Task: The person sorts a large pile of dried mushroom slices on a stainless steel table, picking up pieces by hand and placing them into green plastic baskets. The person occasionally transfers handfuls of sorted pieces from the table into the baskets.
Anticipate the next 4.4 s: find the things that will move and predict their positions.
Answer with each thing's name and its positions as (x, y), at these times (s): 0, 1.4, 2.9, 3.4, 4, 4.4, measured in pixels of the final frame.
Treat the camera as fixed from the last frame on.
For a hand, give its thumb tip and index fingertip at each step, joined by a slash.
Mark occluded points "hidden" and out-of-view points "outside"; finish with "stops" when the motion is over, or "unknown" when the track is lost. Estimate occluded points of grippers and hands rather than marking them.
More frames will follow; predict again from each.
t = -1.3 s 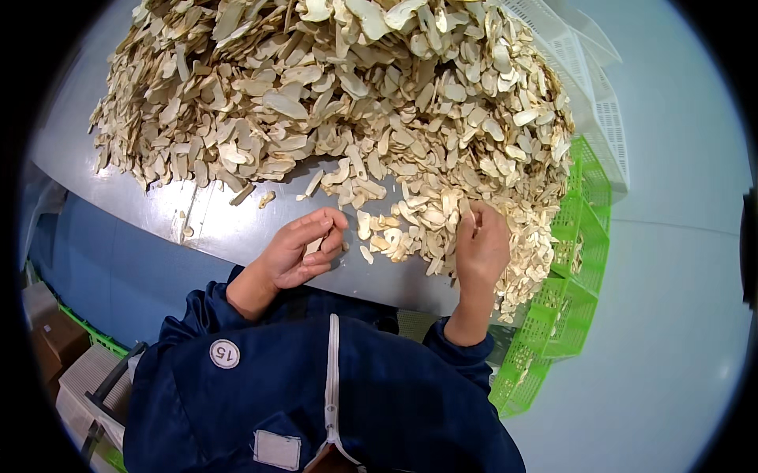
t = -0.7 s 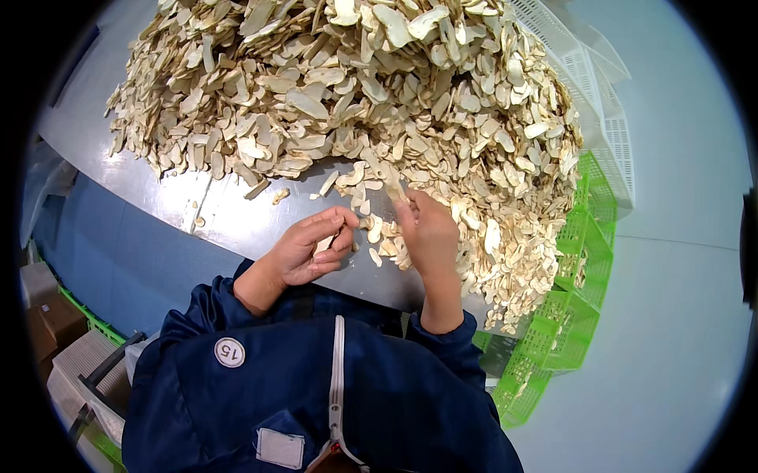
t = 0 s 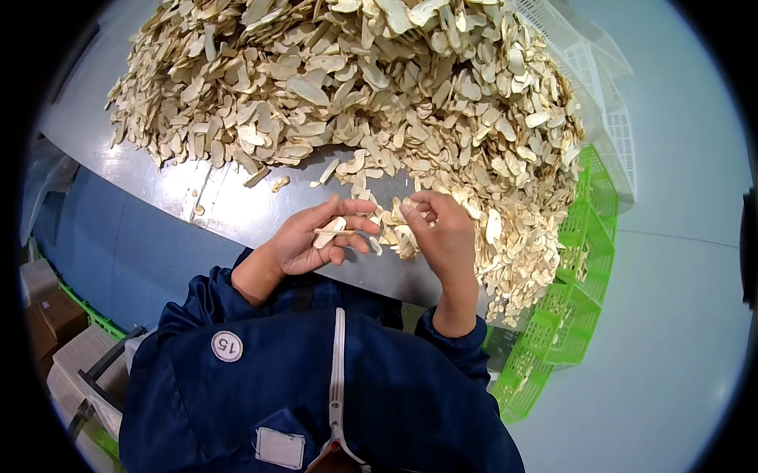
handful of dried mushroom slices: (329, 232) (314, 213) (309, 220) stops
small beige mushroom slice: (409, 206) (446, 302) hidden hidden hidden hidden
left hand: (337, 196)/(372, 207) (313, 180)/(338, 202) (307, 187)/(333, 203) stops
right hand: (406, 209)/(416, 201) (453, 309)/(449, 297) (398, 217)/(406, 196) (424, 195)/(430, 186) (420, 185)/(423, 170) (392, 191)/(398, 179)

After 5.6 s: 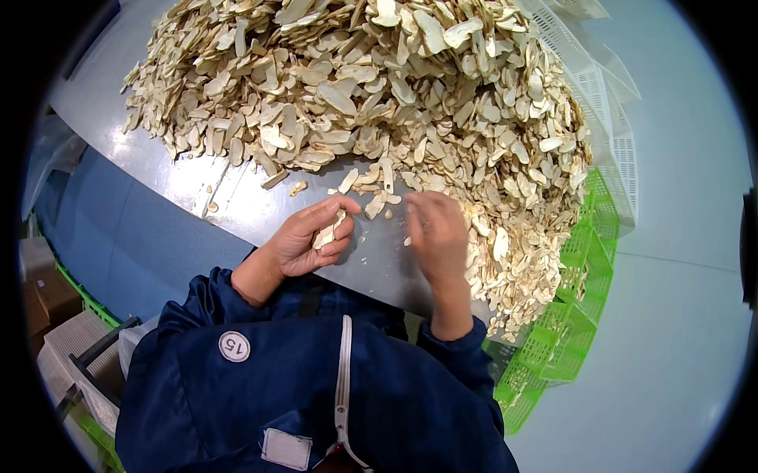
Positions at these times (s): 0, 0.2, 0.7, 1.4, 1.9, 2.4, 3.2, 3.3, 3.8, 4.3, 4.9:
handful of dried mushroom slices: (328, 231) (328, 230) (330, 230) (330, 232) (342, 235) (354, 253) (337, 243) (336, 242) (334, 241) (335, 239) (345, 207)
oblong beige mushroom slice: hidden hidden hidden (401, 198) (339, 236) hidden hidden hidden hidden hidden hidden
broad curled mushroom slice: hidden hidden hidden hidden hidden hidden (361, 169) (361, 169) (361, 169) (376, 175) (381, 201)
left hand: (333, 201)/(356, 210) (331, 200)/(355, 210) (334, 202)/(357, 211) (332, 200)/(361, 213) (340, 199)/(377, 207) (363, 255)/(381, 224) (354, 229)/(379, 223) (354, 228)/(379, 222) (351, 224)/(376, 220) (351, 222)/(376, 219) (365, 203)/(370, 199)
right hand: (412, 209)/(417, 196) (387, 185)/(400, 160) (400, 199)/(397, 182) (407, 214)/(405, 204) (415, 234)/(412, 220) (385, 250)/(391, 243) (434, 220)/(443, 205) (424, 209)/(430, 195) (398, 182)/(389, 162) (386, 191)/(399, 181) (390, 211)/(391, 192)

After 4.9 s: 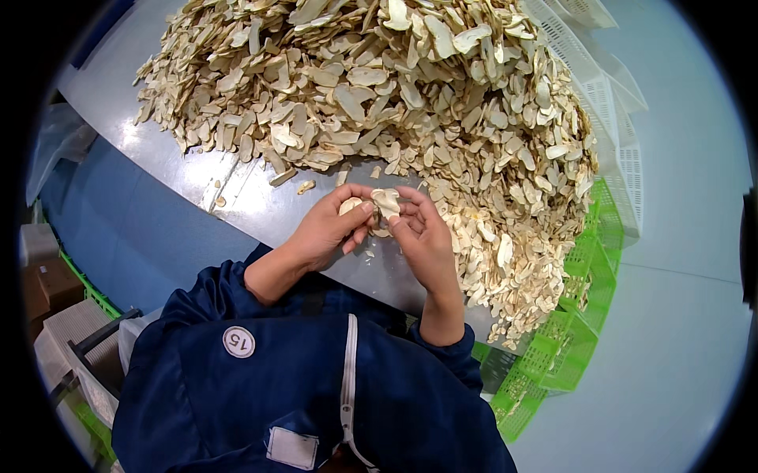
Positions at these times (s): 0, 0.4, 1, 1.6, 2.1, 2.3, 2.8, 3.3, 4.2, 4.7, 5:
handful of dried mushroom slices: (351, 207) (342, 207) (347, 218) (348, 209) (345, 243) (343, 241) (318, 229) (303, 229) (334, 222) stops
broad curled mushroom slice: (386, 202) (398, 206) (381, 220) (369, 208) (361, 242) (363, 243) (331, 222) hidden hidden hidden hidden
left hand: (371, 204)/(376, 200) (366, 203)/(361, 206) (367, 216)/(360, 212) (363, 206)/(372, 197) (363, 250)/(371, 240) (363, 246)/(368, 237) (318, 198)/(350, 215) (311, 200)/(332, 206) (343, 192)/(351, 207) (338, 193)/(347, 208) (344, 197)/(353, 212)
right hand: (395, 213)/(396, 194) (403, 216)/(403, 199) (389, 221)/(384, 210) (380, 225)/(381, 207) (369, 252)/(369, 233) (376, 244)/(378, 229) (401, 212)/(403, 203) (415, 211)/(414, 197) (487, 232)/(488, 215) (389, 204)/(390, 182) (429, 199)/(431, 183)

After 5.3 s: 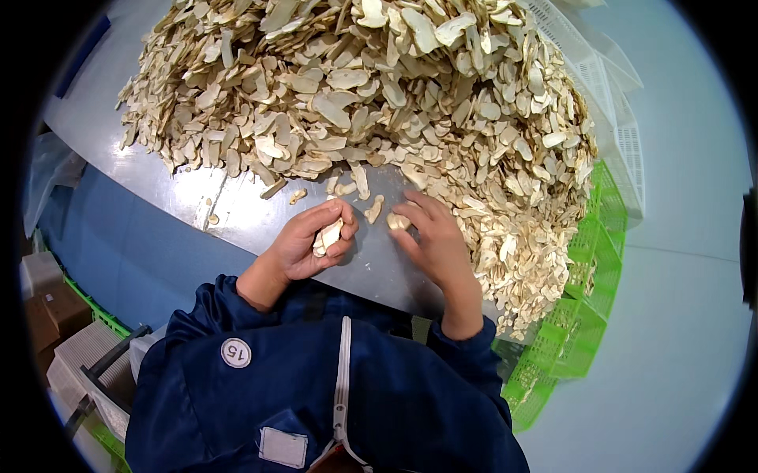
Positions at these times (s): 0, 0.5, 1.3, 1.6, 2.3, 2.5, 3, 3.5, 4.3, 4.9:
handful of dried mushroom slices: (328, 236) (327, 236) (326, 237) (332, 263) (344, 251) (350, 247) (327, 229) (327, 231) (327, 236) (322, 235)
pale knobbed mushroom slice: (398, 221) (401, 231) (393, 240) (336, 260) hidden hidden hidden hidden hidden hidden
curved tan mushroom slice: (374, 209) (374, 209) (374, 209) (374, 209) (374, 209) (374, 209) (374, 209) (374, 209) (374, 209) (405, 215)
flat pale mushroom slice: hidden (403, 196) (403, 196) (403, 196) (403, 196) (403, 196) (403, 196) (403, 196) (396, 219) (325, 221)
left hand: (335, 204)/(345, 219) (334, 204)/(345, 218) (332, 205)/(345, 219) (337, 227)/(359, 239) (342, 215)/(369, 225) (345, 214)/(377, 215) (326, 202)/(352, 202) (328, 203)/(354, 205) (322, 205)/(350, 201) (326, 211)/(341, 208)
right hand: (398, 229)/(401, 205) (418, 220)/(421, 211) (418, 250)/(416, 237) (413, 250)/(416, 240) (425, 231)/(431, 229) (413, 224)/(417, 215) (419, 203)/(422, 195) (410, 197)/(418, 188) (395, 231)/(397, 216) (415, 220)/(414, 207)

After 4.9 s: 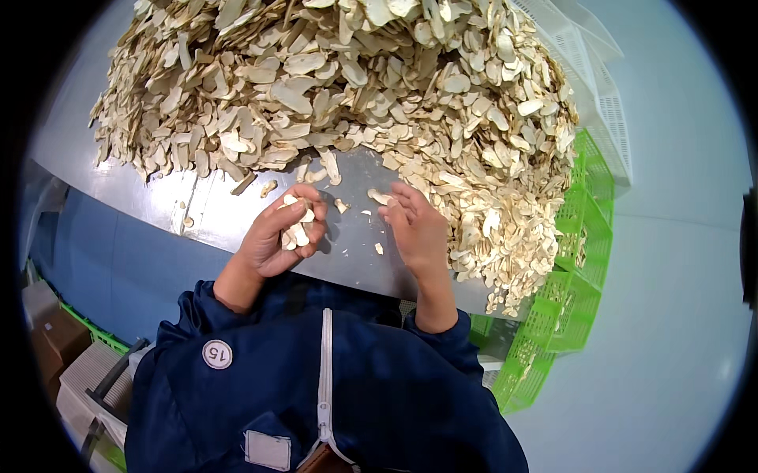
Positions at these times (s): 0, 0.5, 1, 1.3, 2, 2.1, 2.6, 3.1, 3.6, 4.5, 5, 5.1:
handful of dried mushroom slices: (296, 225) (302, 225) (304, 228) (303, 230) (301, 226) (309, 231) (321, 230) (322, 228) (327, 217) (324, 218) (320, 223) (321, 223)
narrow pale mushroom slice: (330, 167) (330, 167) (330, 167) (350, 183) (349, 195) (351, 193) (358, 186) (363, 180) hidden hidden hidden hidden
left hand: (298, 200)/(314, 196) (289, 187)/(327, 192) (296, 192)/(322, 198) (308, 208)/(324, 204) (299, 198)/(331, 193) (301, 197)/(335, 191) (321, 198)/(348, 199) (323, 195)/(345, 197) (323, 183)/(351, 186) (327, 193)/(350, 195) (328, 199)/(348, 201) (329, 201)/(349, 201)
right hand: (393, 202)/(391, 188) (391, 198)/(388, 187) (353, 178)/(356, 170) (355, 192)/(361, 180) (364, 193)/(366, 190) (355, 187)/(353, 181) (351, 186)/(353, 172) (372, 182)/(370, 166) (363, 185)/(352, 164) (360, 192)/(355, 176) (360, 183)/(352, 165) (362, 184)/(354, 167)

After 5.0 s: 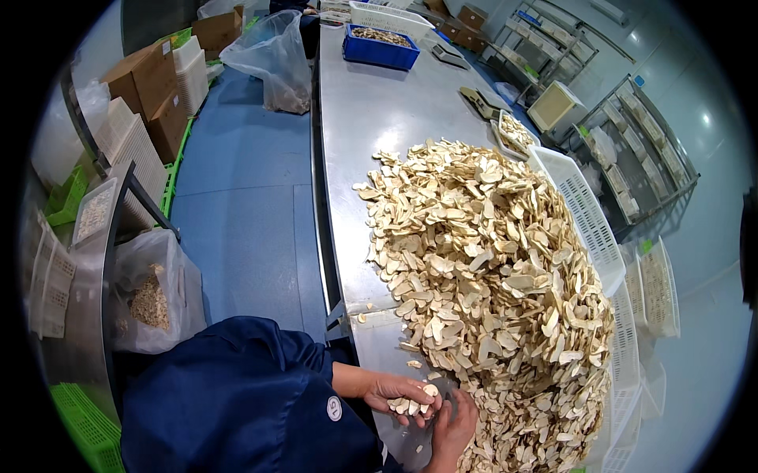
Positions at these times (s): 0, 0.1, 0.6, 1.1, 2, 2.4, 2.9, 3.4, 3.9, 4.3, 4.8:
handful of dried mushroom slices: (411, 402) (411, 402) (410, 404) (412, 400) (405, 401) (404, 397) (405, 396) (403, 392) (400, 385) (405, 387) (380, 384)
left hand: (433, 398)/(436, 408) (432, 399)/(436, 409) (434, 392)/(439, 407) (434, 381)/(438, 405) (428, 389)/(430, 404) (425, 385)/(425, 400) (424, 385)/(424, 399) (423, 381)/(420, 396) (417, 369)/(417, 381) (422, 372)/(424, 384) (398, 368)/(401, 382)
right hand: (448, 405)/(456, 393) (448, 407)/(455, 395) (446, 408)/(454, 397) (446, 410)/(453, 398) (457, 420)/(467, 411) (466, 417)/(478, 409) (450, 389)/(462, 382) (454, 422)/(462, 414) (455, 427)/(458, 423) outside (446, 408)/(452, 401)

